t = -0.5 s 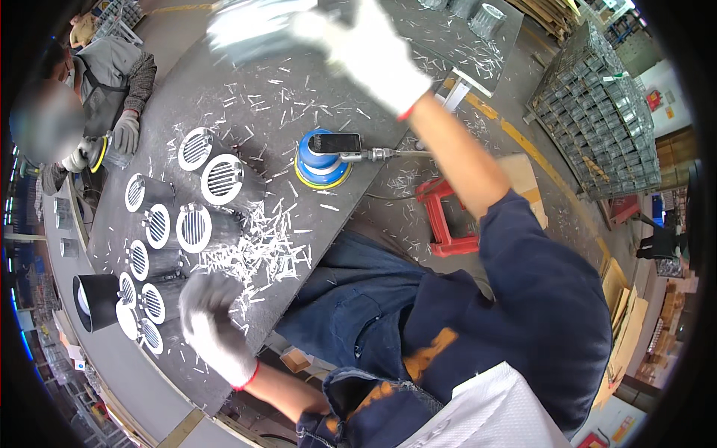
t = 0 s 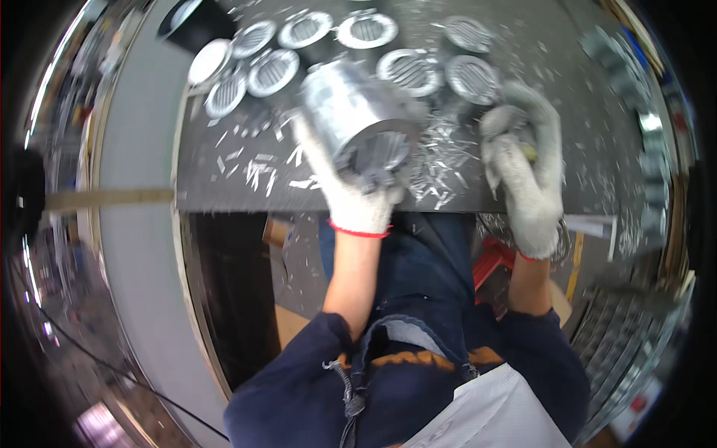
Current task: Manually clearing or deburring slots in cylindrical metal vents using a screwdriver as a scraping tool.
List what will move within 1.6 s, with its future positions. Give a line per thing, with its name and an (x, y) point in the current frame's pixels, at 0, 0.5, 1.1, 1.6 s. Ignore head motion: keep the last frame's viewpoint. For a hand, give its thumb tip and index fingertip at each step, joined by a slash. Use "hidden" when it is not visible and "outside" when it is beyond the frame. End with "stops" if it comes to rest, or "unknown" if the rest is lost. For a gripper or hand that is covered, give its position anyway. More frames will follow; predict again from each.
cylindrical slotted metal vent: (358, 121) (364, 137) (370, 137) (364, 134)
yellow-handled screwdriver: (527, 151) (480, 162) (477, 163) (575, 200)
left hand: (320, 123)/(335, 99) (359, 144)/(384, 105) (323, 142)/(368, 108) (311, 143)/(380, 102)
right hand: (504, 139)/(510, 86) (462, 161)/(464, 140) (463, 164)/(463, 137) (609, 206)/(615, 163)

